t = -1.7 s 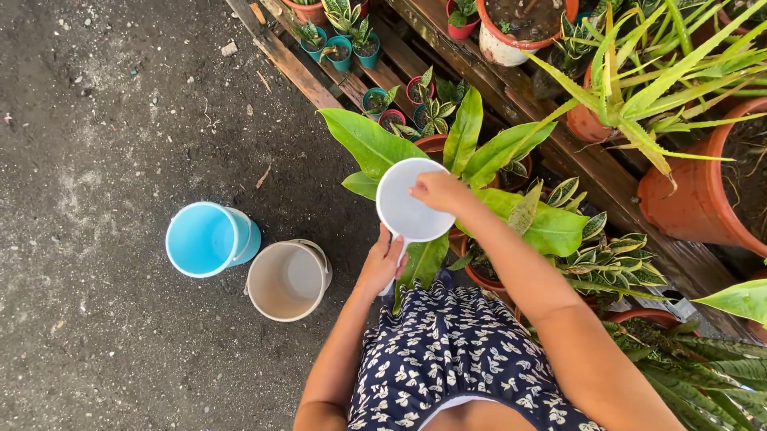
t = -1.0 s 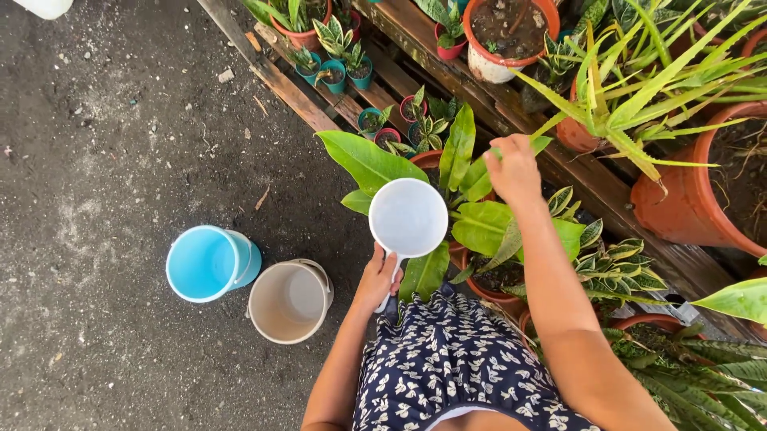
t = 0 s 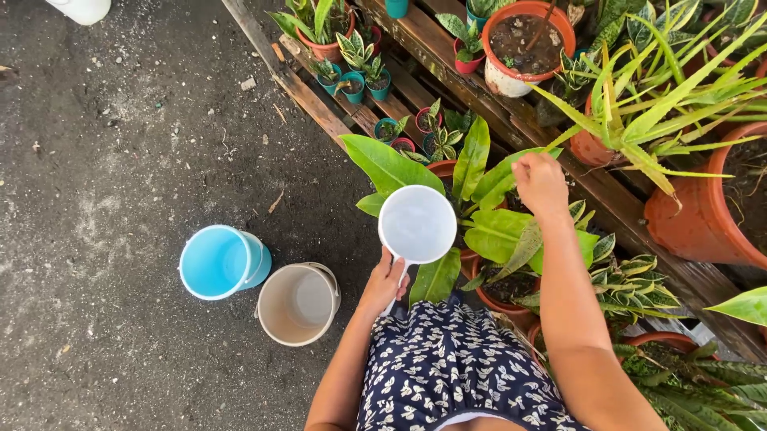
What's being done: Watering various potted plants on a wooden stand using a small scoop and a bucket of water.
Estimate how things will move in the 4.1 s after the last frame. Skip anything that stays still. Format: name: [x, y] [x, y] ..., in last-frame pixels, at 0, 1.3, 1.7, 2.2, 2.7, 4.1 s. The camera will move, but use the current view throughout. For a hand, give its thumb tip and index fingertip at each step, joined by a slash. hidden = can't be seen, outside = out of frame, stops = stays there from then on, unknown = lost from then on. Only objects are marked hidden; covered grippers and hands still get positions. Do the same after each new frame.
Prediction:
white plastic water scoop: [417, 225] [444, 233] [510, 262] [580, 317] [701, 402] outside
left hand: [401, 259]/[388, 247] [415, 266]/[413, 246] [469, 290]/[464, 260] [536, 337]/[534, 308] [632, 408]/[642, 398] outside
right hand: [510, 165]/[513, 170] [476, 221]/[476, 217] [480, 250]/[484, 261] [762, 371]/[758, 398] [637, 343]/[639, 363] outside

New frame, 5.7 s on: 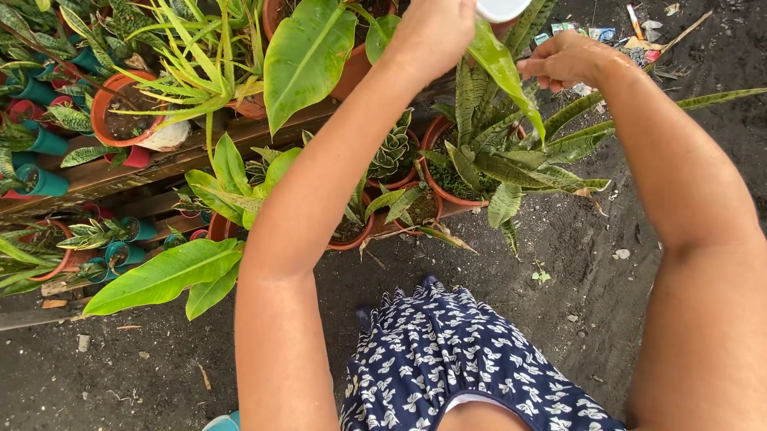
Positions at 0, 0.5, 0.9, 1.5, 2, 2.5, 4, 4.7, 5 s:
white plastic water scoop: [503, 7] [503, 3] outside [546, 2] outside [273, 41] [277, 268] [290, 363] [294, 387]
left hand: [471, 0]/[475, 22] [510, 15]/[516, 12] outside/[478, 20] [503, 30]/[511, 14] [476, 16]/outside [275, 52]/[255, 33] [256, 364]/[230, 369] [310, 407]/[286, 422] outside
right hand: [520, 67]/[527, 79] [517, 54]/[523, 58] [519, 48]/[535, 66] [525, 64]/[524, 68] [496, 46]/[484, 43] [322, 35]/[321, 43] [299, 281]/[316, 289] [308, 361]/[331, 357] [314, 385]/[330, 376]

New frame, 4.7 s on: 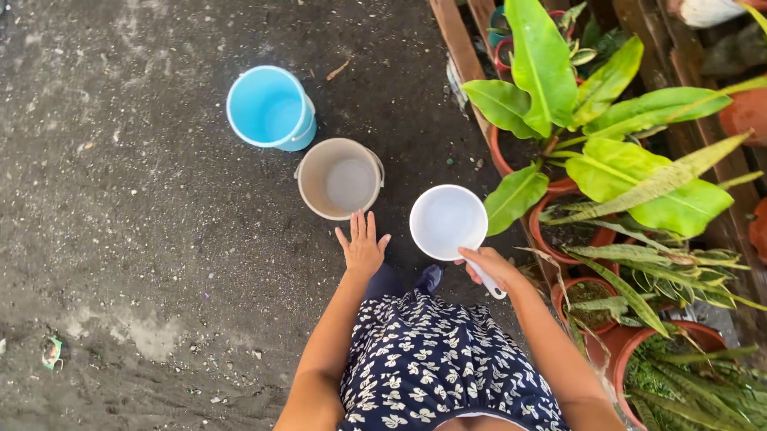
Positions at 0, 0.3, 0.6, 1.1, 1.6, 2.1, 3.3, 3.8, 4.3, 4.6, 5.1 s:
white plastic water scoop: [448, 224] [402, 214] [373, 202] [355, 180] [350, 188] [336, 197] [450, 44] outside outside outside outside
left hand: [389, 236]/[370, 213] [353, 230]/[332, 209] [322, 216]/[307, 195] [331, 198]/[318, 182] [331, 208]/[318, 195] [321, 202]/[309, 187] [440, 44]/[442, 40] outside outside outside outside
right hand: [458, 247]/[462, 267] [413, 239]/[420, 251] [376, 233]/[381, 233] [370, 197]/[374, 197] [368, 202]/[370, 201] [354, 201]/[357, 199] [455, 102]/[460, 104] [484, 9]/[487, 19] outside outside outside

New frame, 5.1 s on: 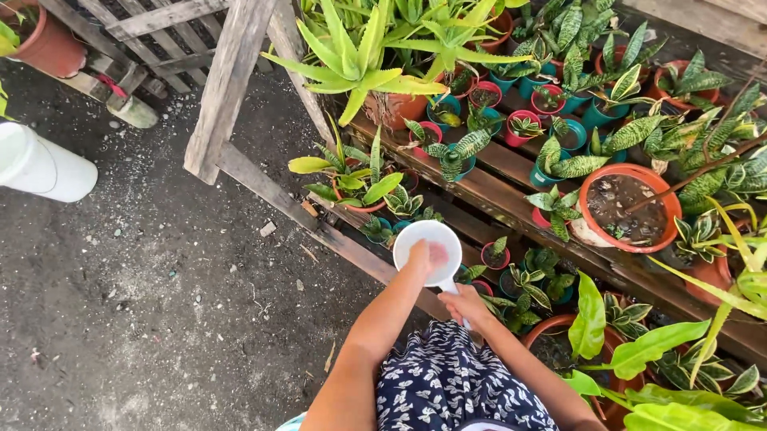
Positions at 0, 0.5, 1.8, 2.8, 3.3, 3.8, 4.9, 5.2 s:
white plastic water scoop: [428, 254] [422, 234] [349, 211] [316, 219] [311, 216] [338, 219] [373, 211] [366, 206]
left hand: [425, 239]/[439, 244] [399, 222]/[389, 232] [351, 237]/[353, 244] [313, 245]/[317, 252] [306, 242]/[307, 249] [328, 245]/[335, 254] [366, 238]/[368, 246] [362, 234]/[366, 242]
right hand: [440, 297]/[445, 300] [427, 279]/[432, 282] [348, 213]/[357, 217] [312, 212]/[319, 215] [344, 142]/[352, 141] [327, 214]/[333, 228] [336, 148]/[352, 156] [343, 76]/[352, 87]

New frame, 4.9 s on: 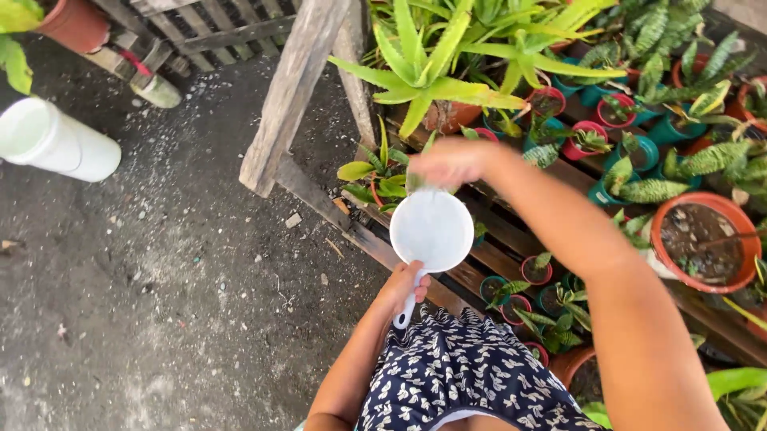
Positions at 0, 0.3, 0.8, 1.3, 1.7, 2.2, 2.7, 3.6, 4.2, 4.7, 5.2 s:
white plastic water scoop: [431, 232] [427, 228] [436, 222] [436, 219] [434, 202] [423, 187] [428, 182] [438, 186] [436, 182] stops
left hand: [423, 261]/[424, 269] [422, 259]/[425, 267] [430, 253]/[433, 260] [432, 249]/[434, 257] [427, 232]/[427, 242] [409, 218]/[416, 223] [411, 210]/[412, 218] [418, 214]/[419, 221] [416, 209]/[417, 217] [416, 205]/[414, 214] [414, 205]/[410, 214]
right hand: [407, 171]/[425, 181] [431, 97]/[438, 109] [404, 227]/[424, 232] [455, 140]/[457, 150] [411, 201]/[425, 210] [479, 68]/[462, 69] [413, 124]/[428, 143] [480, 15]/[477, 47] [425, 177]/[430, 188] [457, 37]/[456, 40] [440, 117]/[441, 128]

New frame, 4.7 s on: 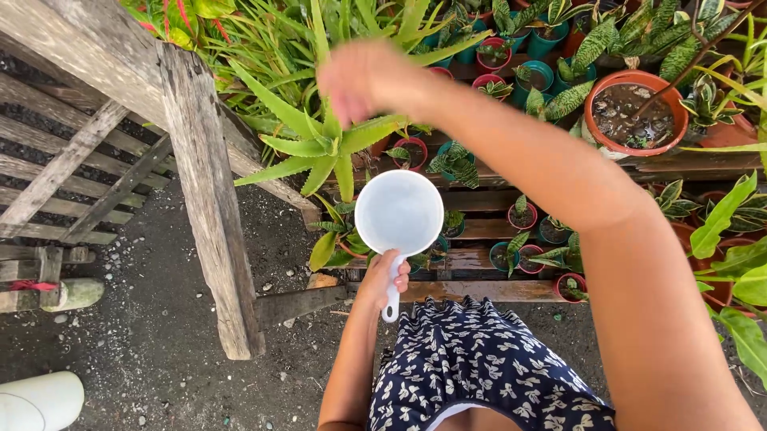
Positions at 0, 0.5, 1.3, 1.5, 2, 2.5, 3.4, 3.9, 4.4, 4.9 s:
white plastic water scoop: [399, 214] [398, 214] [403, 212] [402, 209] [409, 206] [407, 205] [415, 210] [432, 212] [453, 216] [494, 218]
left hand: [401, 249]/[404, 257] [398, 249]/[401, 259] [402, 246]/[404, 253] [401, 243]/[403, 250] [404, 242]/[410, 248] [404, 238]/[411, 249] [412, 244]/[416, 253] [422, 249]/[422, 258] [442, 248]/[442, 256] [481, 250]/[481, 258]
right hand: [341, 99]/[340, 99] [369, 167]/[377, 175] [365, 167]/[377, 179] [358, 1]/[346, 21] [391, 210]/[400, 216] [371, 162]/[380, 175] [402, 188]/[398, 187] [422, 124]/[425, 116] [440, 210]/[447, 214] [697, 111]/[687, 94]

